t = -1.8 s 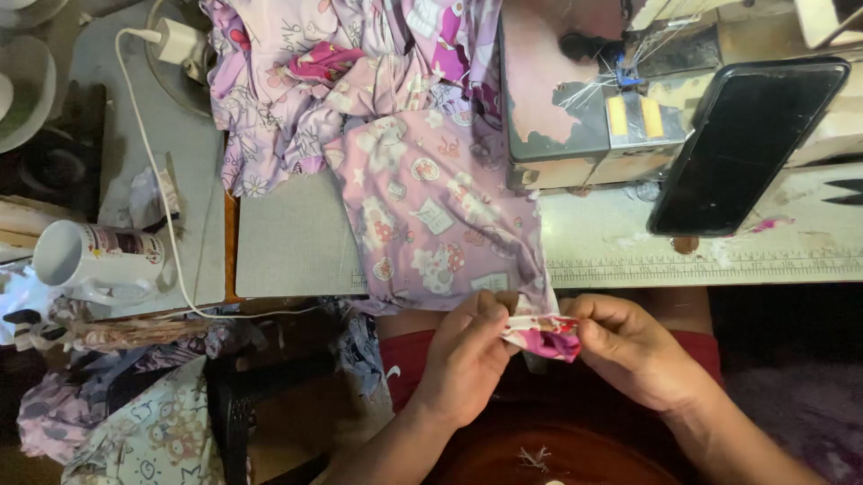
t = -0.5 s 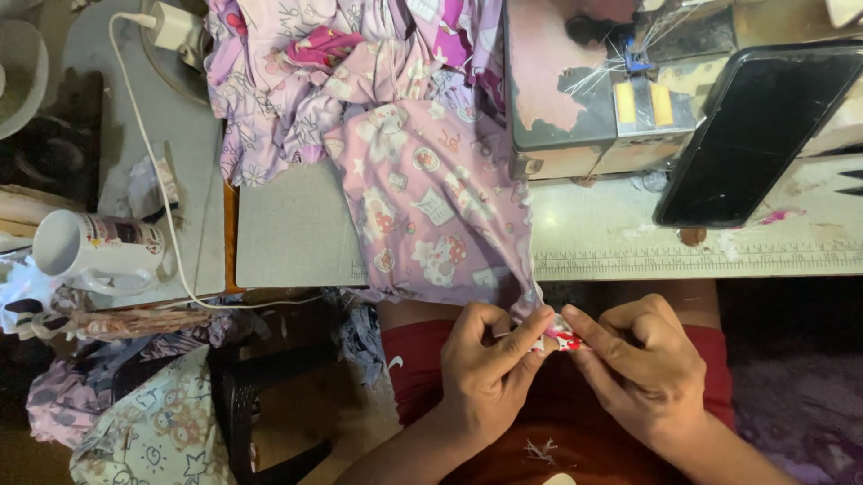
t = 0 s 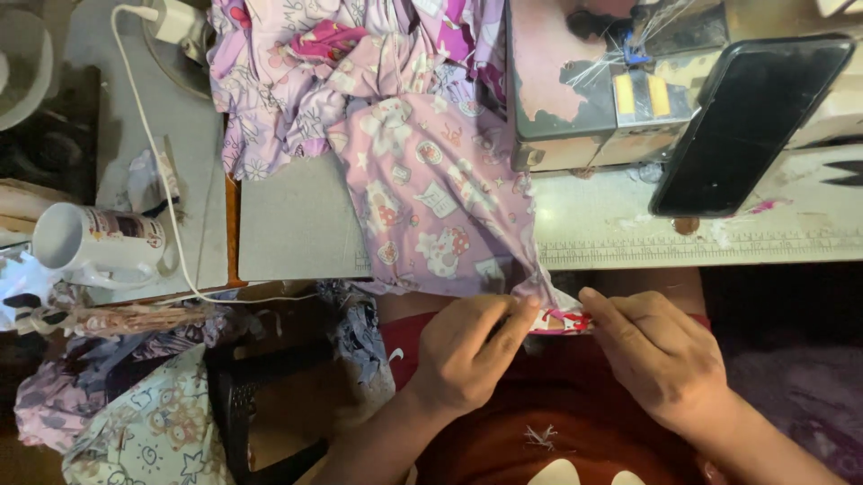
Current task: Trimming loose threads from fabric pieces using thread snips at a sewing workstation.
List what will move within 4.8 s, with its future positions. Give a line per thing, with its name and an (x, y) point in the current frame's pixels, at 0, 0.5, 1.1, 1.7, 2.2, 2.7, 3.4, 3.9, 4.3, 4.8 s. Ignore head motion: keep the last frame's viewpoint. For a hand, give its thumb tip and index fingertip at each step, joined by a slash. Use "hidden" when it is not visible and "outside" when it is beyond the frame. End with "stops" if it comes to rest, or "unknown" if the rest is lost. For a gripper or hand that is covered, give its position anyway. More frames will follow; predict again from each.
pink cartoon-print garment: (442, 205) (497, 206) (520, 177) (522, 169) (514, 179) (506, 146) (522, 188) (495, 139) (442, 102) (423, 104)
left hand: (524, 315)/(530, 300) outside/(590, 18) (611, 14)/outside (611, 17)/outside outside (611, 2)/(609, 10) (660, 22)/(627, 51) (397, 178)/(410, 152) (630, 111)/(653, 90) (615, 90)/(606, 67)
right hand: (606, 312)/(592, 292) (615, 128)/(606, 202) (651, 131)/(616, 166) (653, 119)/(650, 106) (638, 136)/(645, 89) (664, 152)/(669, 111) (644, 86)/(611, 88) (611, 157)/(607, 178) (614, 173)/(612, 165) (621, 170)/(616, 170)

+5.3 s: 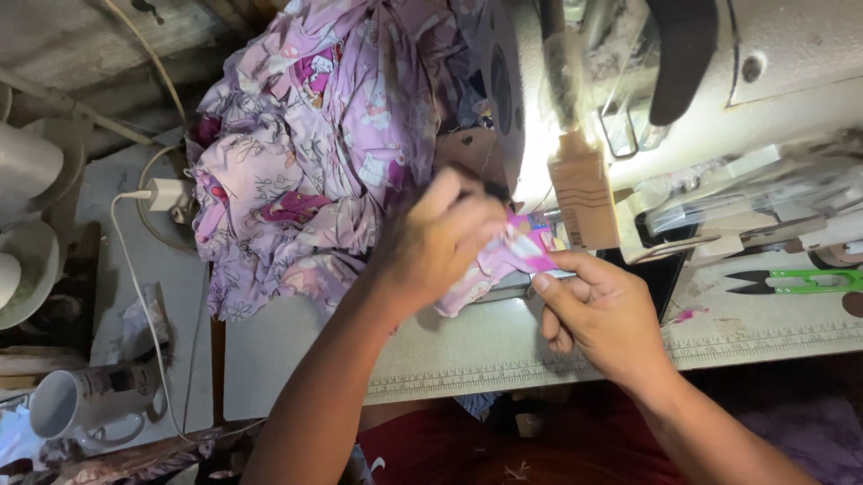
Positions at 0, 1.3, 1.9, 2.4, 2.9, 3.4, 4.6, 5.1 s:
pink cartoon-print garment: (353, 280) (381, 287) (363, 294) (379, 287) (358, 286) (331, 315) (357, 315) (353, 320)
green thread snips: (794, 282) (794, 282) (794, 282) (794, 282) (794, 282) (794, 289) (536, 302) (531, 321)
left hand: (497, 229)/(502, 224) (549, 279)/(527, 306) (523, 252)/(512, 267) (515, 218)/(498, 220) (477, 187)/(485, 199) (423, 287)/(410, 261) (453, 333)/(452, 310) (467, 338)/(462, 345)
right hand: (540, 282)/(532, 270) (553, 292)/(538, 269) (549, 286)/(546, 247) unknown

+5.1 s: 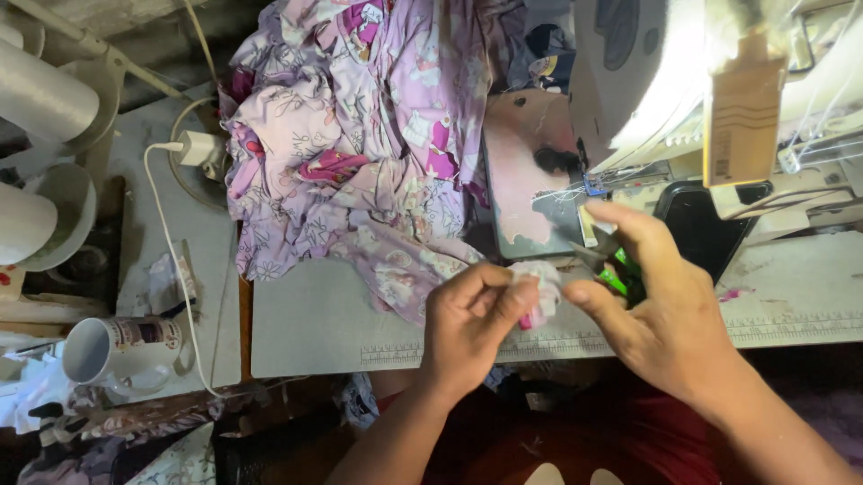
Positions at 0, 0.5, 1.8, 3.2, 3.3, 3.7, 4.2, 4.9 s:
pink cartoon-print garment: (411, 269) (419, 269) (334, 342) (438, 286) (438, 285) (437, 284) (447, 281) (483, 303)
green thread snips: (614, 272) (575, 293) (840, 303) (739, 360) (589, 383) (553, 391) (655, 349) (832, 277)
left hand: (532, 293)/(523, 301) (533, 307)/(523, 302) (109, 426)/(103, 431) (528, 398)/(534, 372) (533, 393)/(535, 353) (541, 403)/(540, 348) (545, 407)/(547, 339) (424, 324)/(429, 310)
right hand: (572, 290)/(590, 231) (554, 296)/(567, 281) (564, 374)/(551, 305) (716, 353)/(725, 317) (591, 386)/(602, 362) (554, 394)/(560, 378) unknown

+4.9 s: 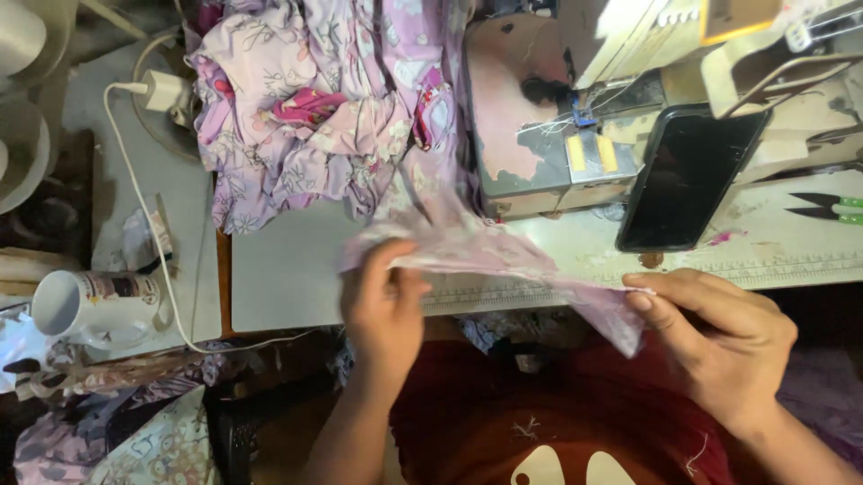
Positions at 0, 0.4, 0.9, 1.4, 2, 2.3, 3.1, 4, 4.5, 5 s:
pink cartoon-print garment: (465, 242) (439, 236) (431, 202) (427, 203) (420, 206) (421, 203) (415, 207) (415, 208) (412, 207) (420, 213)
left hand: (404, 266)/(408, 250) (385, 206)/(374, 139) (574, 262)/(578, 257) (530, 282)/(523, 286) (510, 299)/(500, 298) (523, 310)/(501, 302) (470, 301)/(475, 302) (472, 309)/(475, 297) (480, 303)/(484, 294) (485, 313)/(479, 305)
right hand: (633, 296)/(635, 278) (563, 272)/(559, 266) (578, 286)/(575, 270) (565, 265)/(562, 293) (556, 273)/(546, 304) (538, 288)/(537, 319) (512, 307)/(514, 322) (517, 340)/(512, 306) (530, 307)/(517, 290) (558, 304)/(544, 288)

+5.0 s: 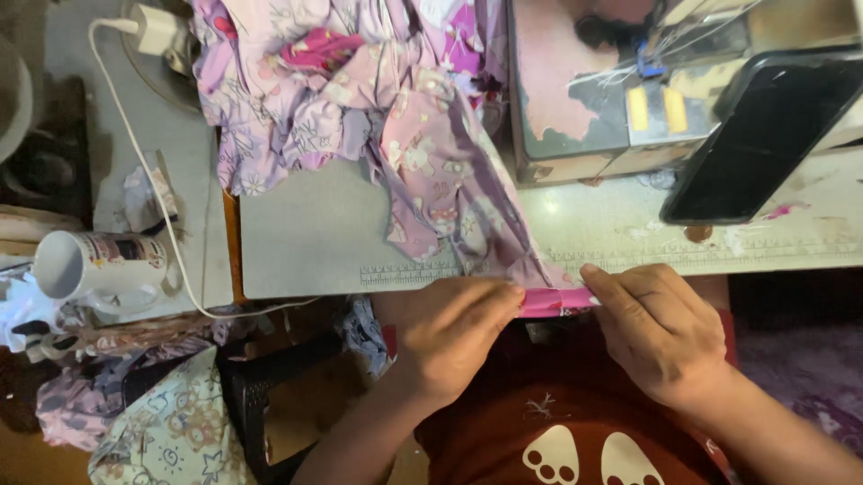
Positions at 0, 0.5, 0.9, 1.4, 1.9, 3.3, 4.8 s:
pink cartoon-print garment: (452, 182) (448, 115) (455, 118) (450, 118) (455, 103) (503, 156) (458, 105)
left hand: (524, 296)/(521, 289) (636, 20)/(613, 35) (628, 23)/(609, 29) (638, 19)/(620, 16) (633, 11)/outside (650, 65)/(637, 82) (686, 122)/(712, 107)
right hand: (603, 287)/(589, 269) (649, 136)/(626, 204) (669, 141)/(633, 202) (655, 145)/(665, 166) (662, 160)/(656, 128) (660, 139)/(629, 99) (637, 188)/(626, 198)

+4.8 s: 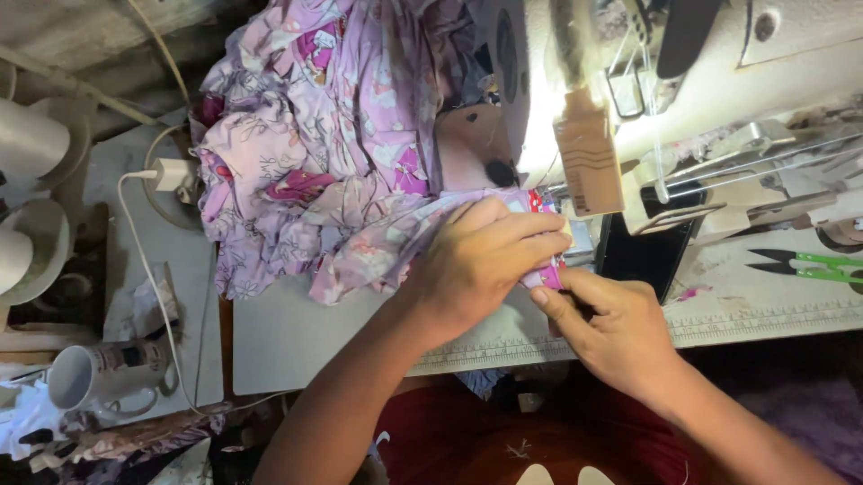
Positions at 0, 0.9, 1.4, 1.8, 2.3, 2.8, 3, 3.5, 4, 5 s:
pink cartoon-print garment: (391, 242) (458, 253) (452, 262) (362, 245) (379, 244) (368, 251) (391, 241) (398, 243) (391, 249) (389, 249)
left hand: (546, 256)/(565, 244) (502, 189)/(494, 184) (511, 213)/(514, 208) (523, 228)/(517, 229) (537, 257)/(543, 255) (529, 234)/(518, 235) (546, 250)/(535, 255) (555, 255)/(537, 265) (552, 241)/(542, 246) (508, 176)/(490, 182)
right hand: (542, 292)/(536, 299) (545, 265)/(534, 254) (541, 259)/(535, 257) (542, 242)/(530, 254) (540, 306)/(542, 316) (539, 285)/(536, 281) (542, 275)/(536, 268) (563, 276)/(550, 251) (564, 262)/(551, 244) (607, 265)/(699, 234)

